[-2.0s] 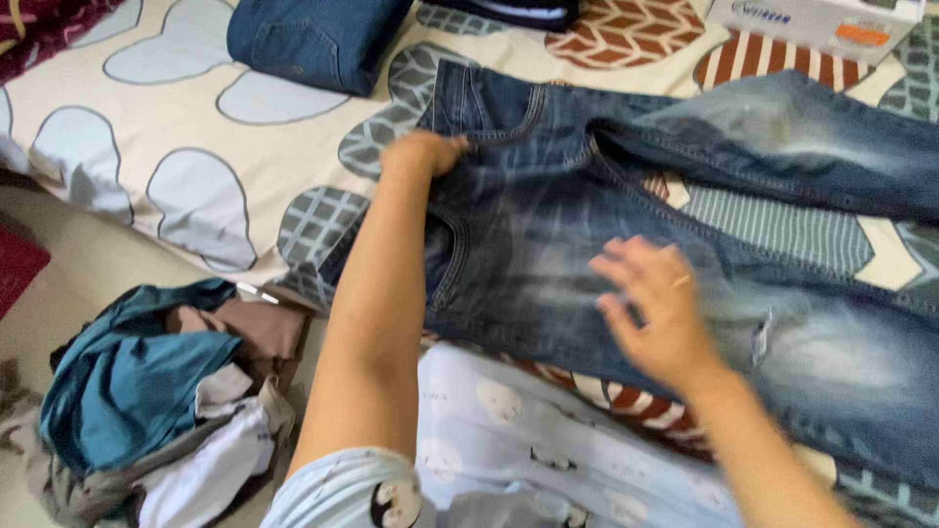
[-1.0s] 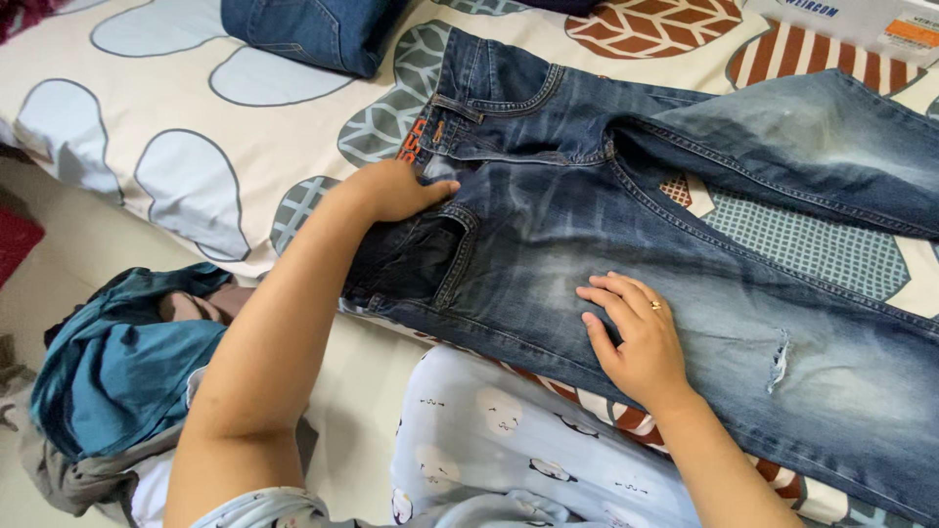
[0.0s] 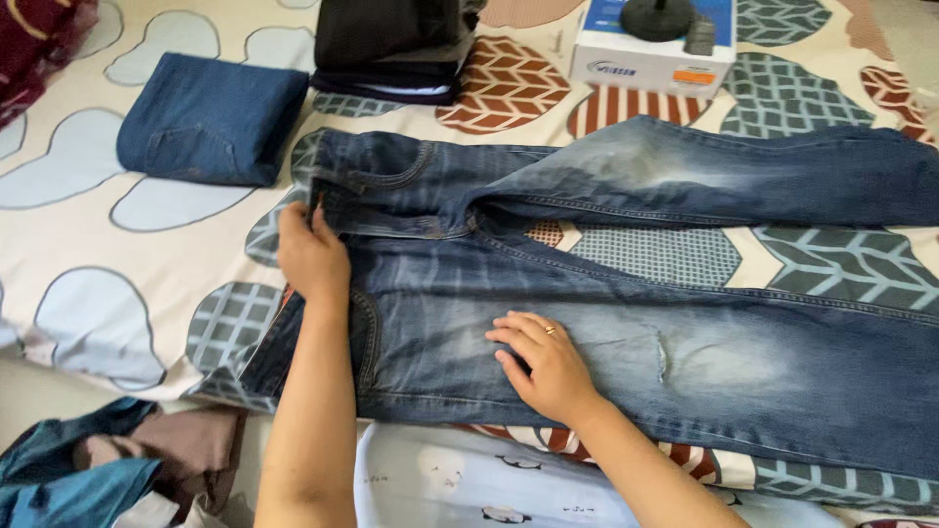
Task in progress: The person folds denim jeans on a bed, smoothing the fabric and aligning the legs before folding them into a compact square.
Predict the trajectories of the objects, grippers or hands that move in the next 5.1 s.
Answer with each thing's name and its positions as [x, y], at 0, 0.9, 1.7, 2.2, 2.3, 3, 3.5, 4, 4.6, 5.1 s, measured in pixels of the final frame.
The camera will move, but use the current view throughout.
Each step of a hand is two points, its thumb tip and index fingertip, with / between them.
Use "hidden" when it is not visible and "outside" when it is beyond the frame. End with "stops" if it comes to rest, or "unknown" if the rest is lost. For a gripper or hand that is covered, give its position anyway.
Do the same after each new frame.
faded ripped blue jeans: [572, 293] [591, 292] [577, 324] [616, 328] [572, 339] [578, 306] [582, 278] [572, 244] [580, 228] [578, 239]
left hand: [325, 211]/[311, 212] [277, 358]/[268, 363] [236, 372]/[198, 366] [582, 315]/[588, 276] [600, 323]/[596, 281] [500, 249]/[498, 223] [361, 148]/[350, 152] [357, 151]/[339, 141] [330, 102]/[316, 106] [367, 144]/[360, 111]
right hand: [500, 355]/[493, 337] outside unknown

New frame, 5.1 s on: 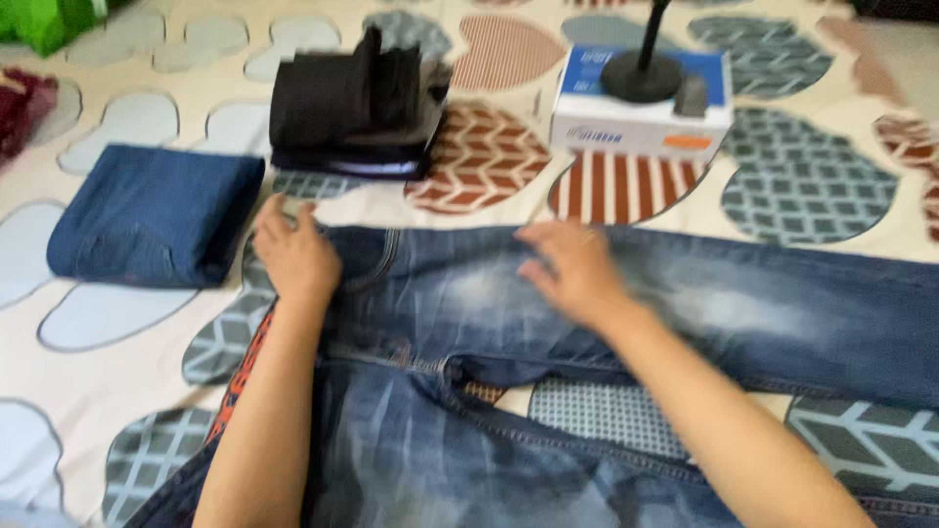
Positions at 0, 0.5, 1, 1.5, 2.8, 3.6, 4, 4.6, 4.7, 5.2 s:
faded ripped blue jeans: [565, 337] [619, 324] [584, 320] [536, 316] [591, 318] [605, 474] [584, 456] [574, 450] [565, 405] [580, 282]
left hand: [320, 230]/[309, 196] [457, 252]/[449, 222] [445, 223]/[435, 208] [523, 232]/[521, 208] [560, 350]/[554, 275] [332, 476]/[299, 430] [213, 513]/[126, 517] [135, 386]/[131, 366] [167, 320]/[163, 303] [323, 229]/[309, 207]
right hand: [524, 270]/[524, 236] [505, 323]/[512, 260] [866, 251]/[899, 219] outside [912, 301]/outside unknown

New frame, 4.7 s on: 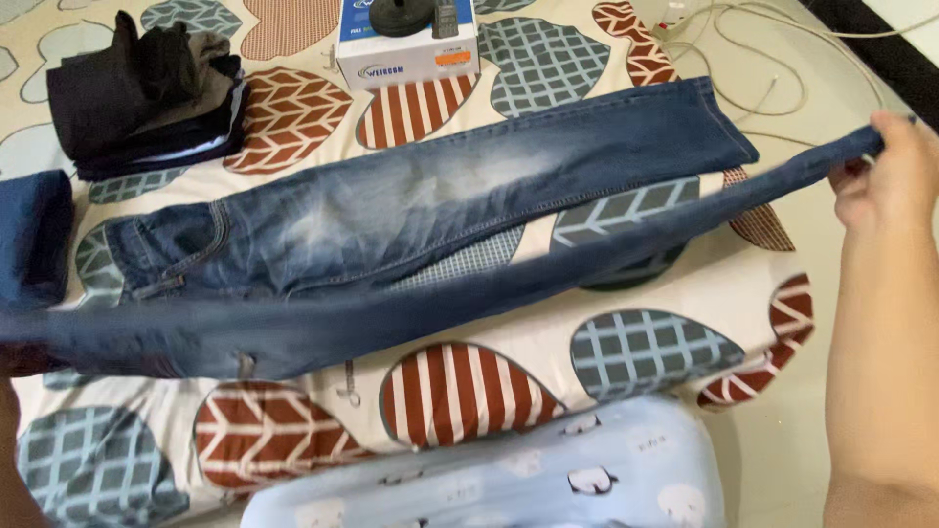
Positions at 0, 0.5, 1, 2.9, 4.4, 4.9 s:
faded ripped blue jeans: [433, 308] [439, 221] [448, 224] [450, 279] [450, 283] [446, 291]
left hand: [32, 330]/[23, 319] [184, 230]/[162, 213] [149, 244]/[124, 267] [282, 289]/[279, 262] [311, 289]/[312, 255] [313, 288]/[314, 253]
right hand: [877, 121]/[892, 115] [688, 108]/[724, 74] [719, 108]/[733, 122] unknown

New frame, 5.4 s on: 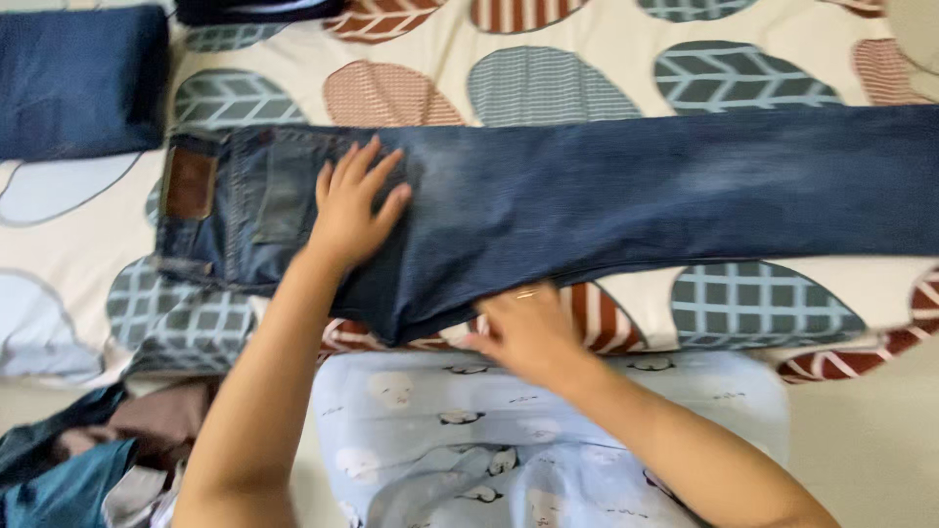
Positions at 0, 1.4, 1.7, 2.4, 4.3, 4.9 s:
faded ripped blue jeans: [550, 205] [561, 211] [562, 218] [556, 209] [551, 195] [530, 199]
left hand: [410, 201]/[404, 157] [479, 179]/[475, 152] [491, 146]/[480, 128] [493, 129]/[472, 119] [200, 212]/[174, 201] [210, 221]/[187, 228]
right hand: [468, 343]/[488, 313] outside outside outside [647, 201]/[647, 151] [436, 338]/[406, 313]

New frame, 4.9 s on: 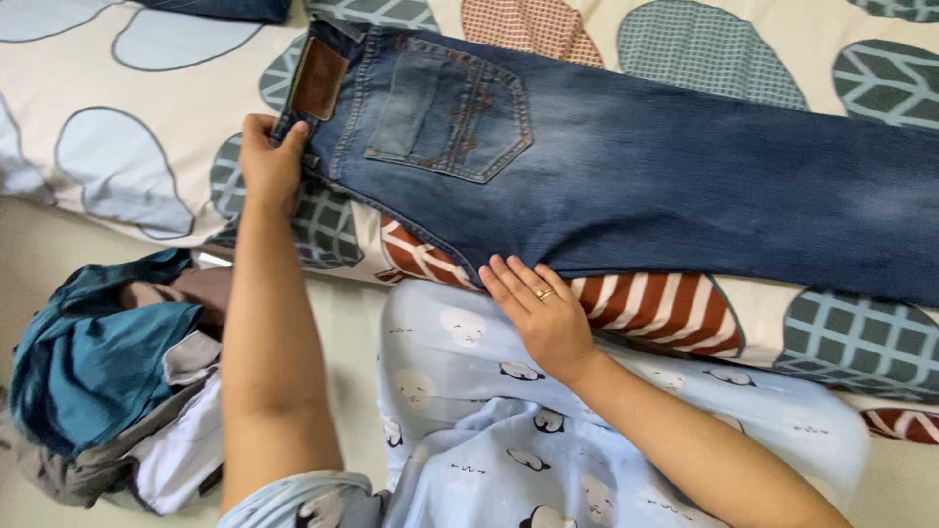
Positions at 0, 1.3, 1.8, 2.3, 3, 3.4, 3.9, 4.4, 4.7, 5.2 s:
faded ripped blue jeans: [646, 183] [653, 175] [660, 197] [649, 205] [669, 5] [660, 103] [632, 161] [669, 159] [665, 164] [664, 169]
left hand: [304, 124]/[279, 125] [467, 288]/[533, 252] [506, 81]/[508, 51] [460, 79]/[437, 84] outside [372, 137]/[384, 127] [415, 130]/[432, 98] [566, 9]/outside [551, 16]/[533, 14] [526, 8]/[530, 7]
right hand: [511, 301]/[489, 268] outside [890, 161]/[926, 108] outside outside outside outside [834, 54]/[840, 54] [785, 100]/[815, 88] [813, 70]/[826, 75]

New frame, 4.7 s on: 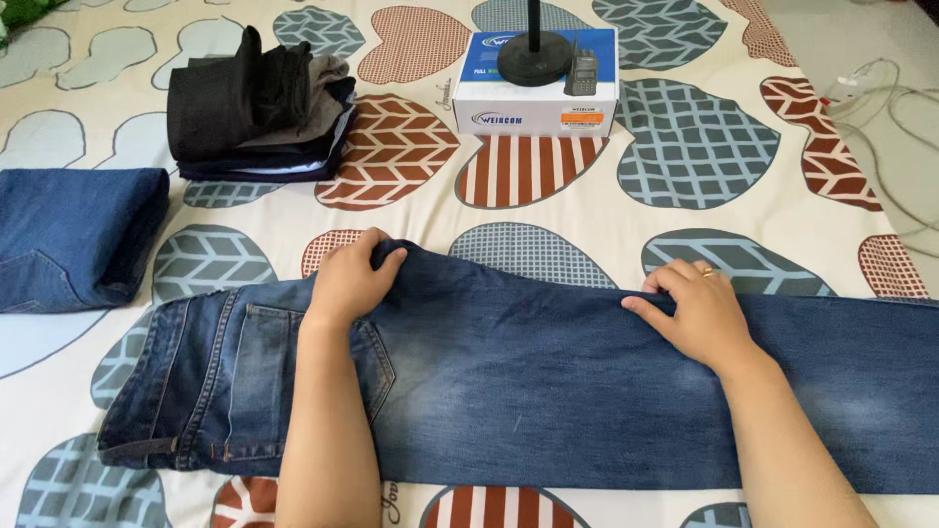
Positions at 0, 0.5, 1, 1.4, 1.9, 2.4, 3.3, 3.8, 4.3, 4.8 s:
faded ripped blue jeans: [536, 381] [540, 380] [533, 385] [555, 393] [559, 352] [546, 374] [538, 356] stops
left hand: [401, 255]/[387, 249] [382, 244]/[389, 236] [378, 241]/[371, 228] [571, 366]/[563, 310] [557, 365]/[545, 298] [556, 353]/[549, 301] [546, 349]/[542, 308] stops
right hand: [627, 308]/[650, 294] [641, 282]/[656, 281] [643, 269]/[662, 292] [579, 377]/[582, 317] [867, 319]/[907, 281] outside outside outside outside outside

